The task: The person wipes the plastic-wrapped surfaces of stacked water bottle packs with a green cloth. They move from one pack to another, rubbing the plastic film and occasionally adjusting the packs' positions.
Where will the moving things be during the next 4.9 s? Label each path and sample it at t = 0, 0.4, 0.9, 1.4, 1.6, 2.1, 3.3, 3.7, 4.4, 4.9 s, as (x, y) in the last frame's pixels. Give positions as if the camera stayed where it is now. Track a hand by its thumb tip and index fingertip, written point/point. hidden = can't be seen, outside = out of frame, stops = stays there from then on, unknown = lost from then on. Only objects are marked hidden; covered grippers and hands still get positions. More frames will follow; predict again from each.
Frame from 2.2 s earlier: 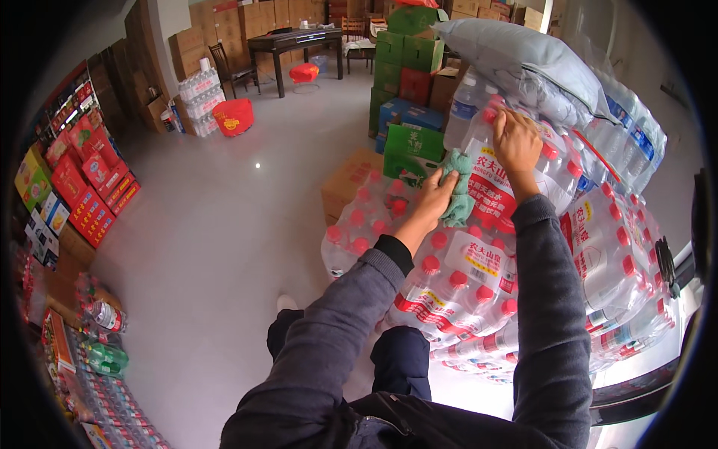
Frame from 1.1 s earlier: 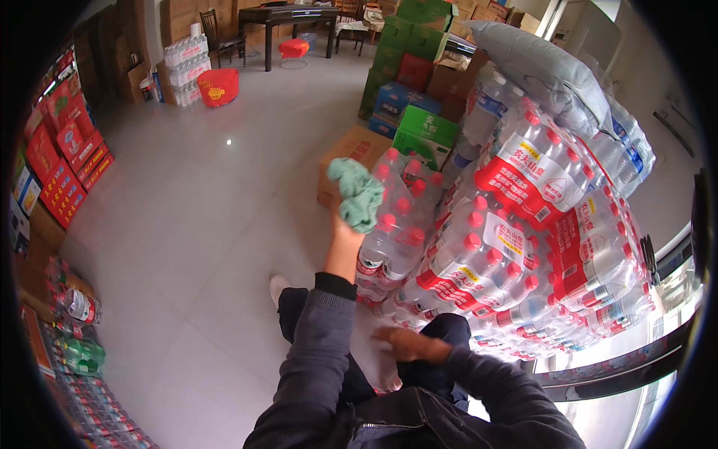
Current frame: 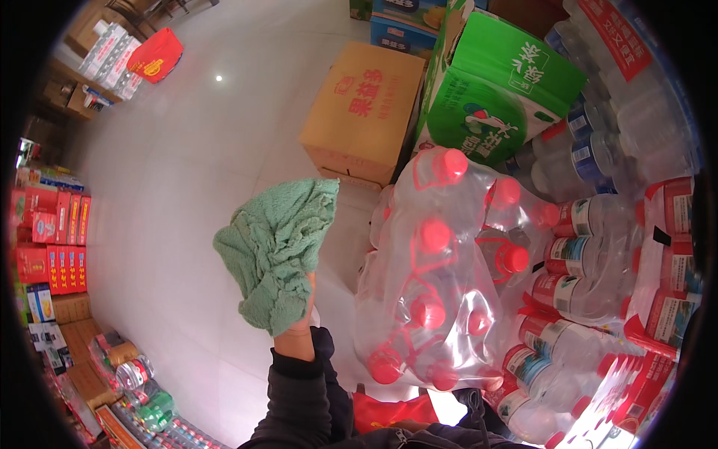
green cloth: (277, 249) (268, 216) (264, 219) (352, 276) (356, 276) (351, 279) (351, 259) (384, 300) (402, 281) (396, 282)
red plastic stool: (393, 412) (368, 405) stops
left hand: (251, 264)/(266, 229) (240, 225)/(261, 194) (238, 213)/(260, 178) (320, 242)/(349, 254) (325, 247)/(358, 247) (325, 251)/(356, 255) (334, 248)/(367, 241) (396, 323)/(409, 274) (421, 296)/(429, 254) (416, 290)/(422, 253)
right hand: (400, 407)/(403, 391) (386, 405)/(388, 394) (363, 395)/(360, 388) unknown

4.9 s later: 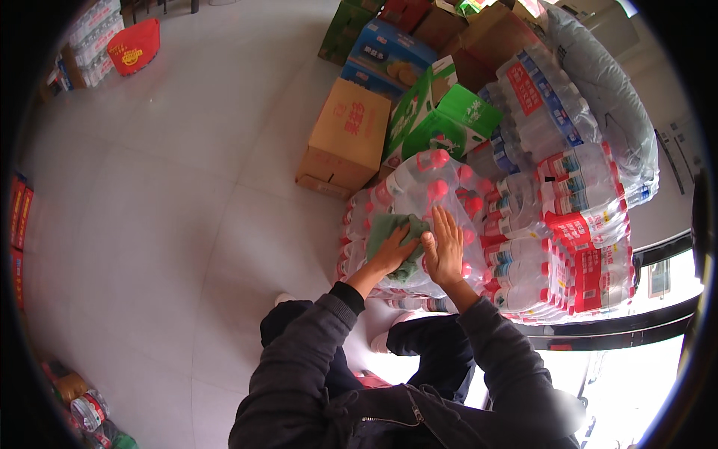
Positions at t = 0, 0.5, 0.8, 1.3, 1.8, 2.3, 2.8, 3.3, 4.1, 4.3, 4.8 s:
green cloth: (396, 242) (392, 243) (386, 244) (376, 247) (371, 250) (368, 250) (381, 196) (424, 191) (400, 206) (395, 208) (385, 215)
left hand: (417, 239)/(408, 223) (409, 237)/(402, 225) (399, 236)/(393, 228) (385, 236)/(386, 235) (379, 239)/(381, 241) (373, 239)/(378, 243) (372, 186)/(387, 188) (442, 205)/(427, 174) (415, 204)/(400, 189) (407, 204)/(395, 195) (387, 215)/(378, 208)
right hand: (423, 234)/(437, 208) (420, 236)/(436, 210) (417, 239)/(434, 211) (415, 241)/(432, 213) (416, 241)/(433, 212) (418, 244)/(433, 212) (422, 240)/(440, 210) (429, 236)/(453, 210) (426, 236)/(450, 210) stops

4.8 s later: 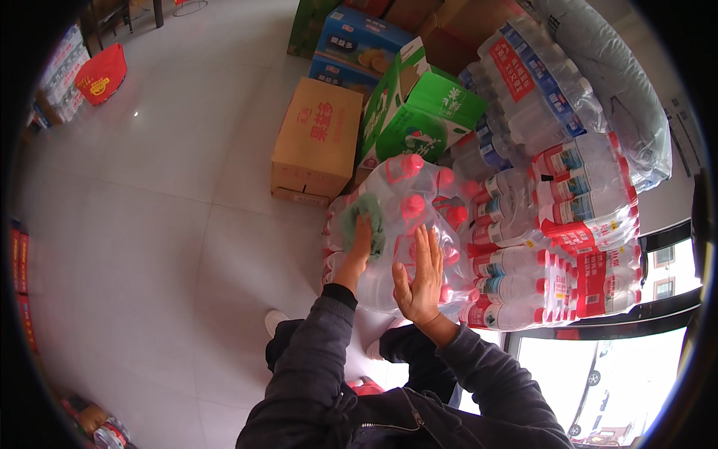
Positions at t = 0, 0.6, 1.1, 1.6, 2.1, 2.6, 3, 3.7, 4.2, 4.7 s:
green cloth: (363, 224) (355, 233) (335, 214) (384, 179) (365, 185) (354, 195) (352, 204) (344, 205) (317, 200) (382, 235)
left hand: (365, 226)/(357, 216) (359, 224)/(367, 221) (331, 208)/(338, 197) (386, 169)/(375, 160) (367, 172)/(364, 176) (355, 202)/(351, 199) (353, 221)/(347, 211) (356, 229)/(352, 214) (318, 192)/(329, 186) (371, 194)/(398, 186)
right hand: (396, 265)/(421, 230) (393, 267)/(417, 231) (390, 266)/(414, 232) (381, 266)/(406, 231) (378, 268)/(402, 232) (376, 272)/(400, 234) unknown

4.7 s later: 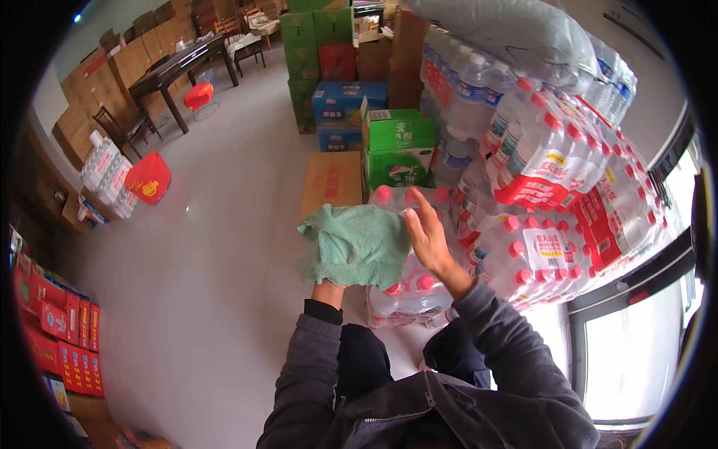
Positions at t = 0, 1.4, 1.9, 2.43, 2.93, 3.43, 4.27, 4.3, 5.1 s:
green cloth: (355, 245) (393, 242) (398, 289) (364, 276) (321, 272) (351, 227) (370, 224) (370, 224) (368, 244)
left hand: (334, 219)/(359, 211) (365, 221)/(352, 212) (361, 279)/(359, 253) (339, 267)/(344, 253) (308, 267)/(306, 261) (357, 223)/(353, 218) (394, 228)/(377, 209) (394, 228)/(377, 209) (384, 249)/(374, 238)
right hand: (401, 216)/(407, 199) (414, 222)/(418, 201) (398, 270)/(406, 246) (389, 249)/(396, 225) (398, 255)/(400, 238) (384, 224)/(393, 199) (385, 218)/(382, 194) stops

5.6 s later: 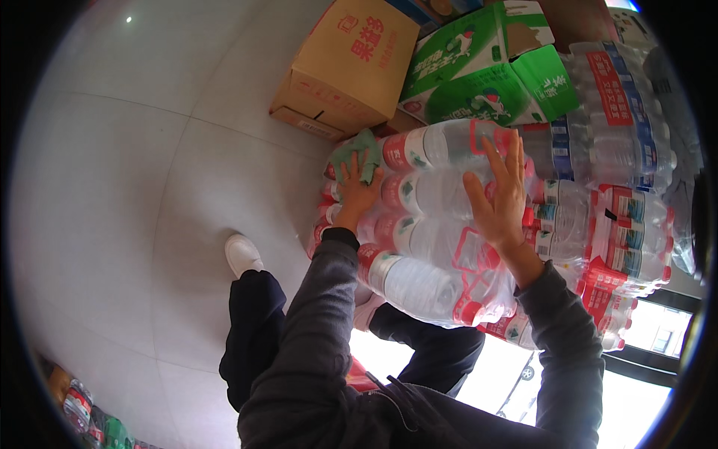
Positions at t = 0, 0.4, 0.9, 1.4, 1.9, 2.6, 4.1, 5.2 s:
green cloth: (356, 156) (353, 153) (349, 151) (341, 151) (335, 154) (316, 167) (347, 174) (347, 207)
left hand: (382, 171)/(367, 150) (376, 161)/(351, 150) (366, 156)/(346, 151) (351, 153)/(345, 152) (348, 154)/(340, 157) (310, 167)/(315, 170) (364, 178)/(362, 177) (378, 218)/(373, 200)
right hand: (470, 177)/(488, 141) (470, 186)/(483, 142) (473, 192)/(470, 163) (476, 196)/(471, 162) (474, 195)/(470, 164) (470, 190)/(470, 160) (459, 179)/(467, 150) (462, 178)/(467, 152)

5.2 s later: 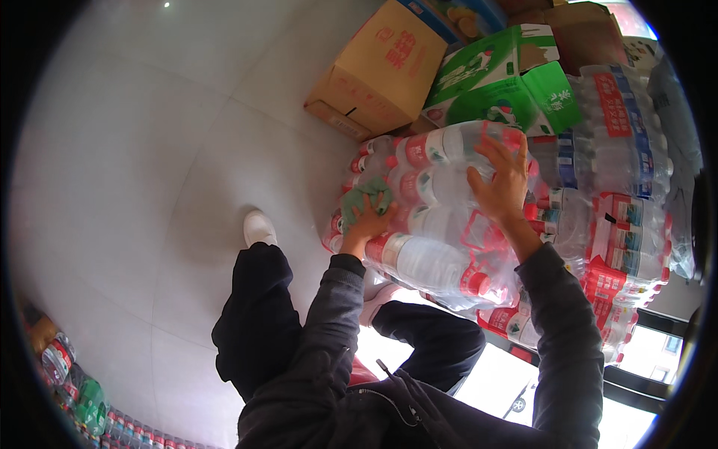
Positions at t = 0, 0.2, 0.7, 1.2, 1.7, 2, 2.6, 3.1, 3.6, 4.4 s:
green cloth: (366, 200) (364, 199) (357, 196) (353, 197) (346, 199) (343, 200) (337, 200) (337, 203) stops
left hand: (393, 213)/(390, 197) (384, 212)/(383, 200) (377, 201)/(365, 190) (374, 201)/(350, 195) (361, 198)/(343, 198) (357, 197)/(340, 199) (348, 199)/(332, 202) (345, 208)/(329, 206) (347, 209)/(343, 213) (346, 212)/(342, 214)
right hand: (474, 170)/(479, 149) (474, 172)/(479, 149) (472, 175)/(481, 147) (384, 288)/(386, 255) (380, 289)/(383, 262) (378, 291)/(380, 264) (381, 289)/(380, 265) (382, 288)/(379, 263) (380, 289)/(376, 261) (366, 339)/(363, 319)

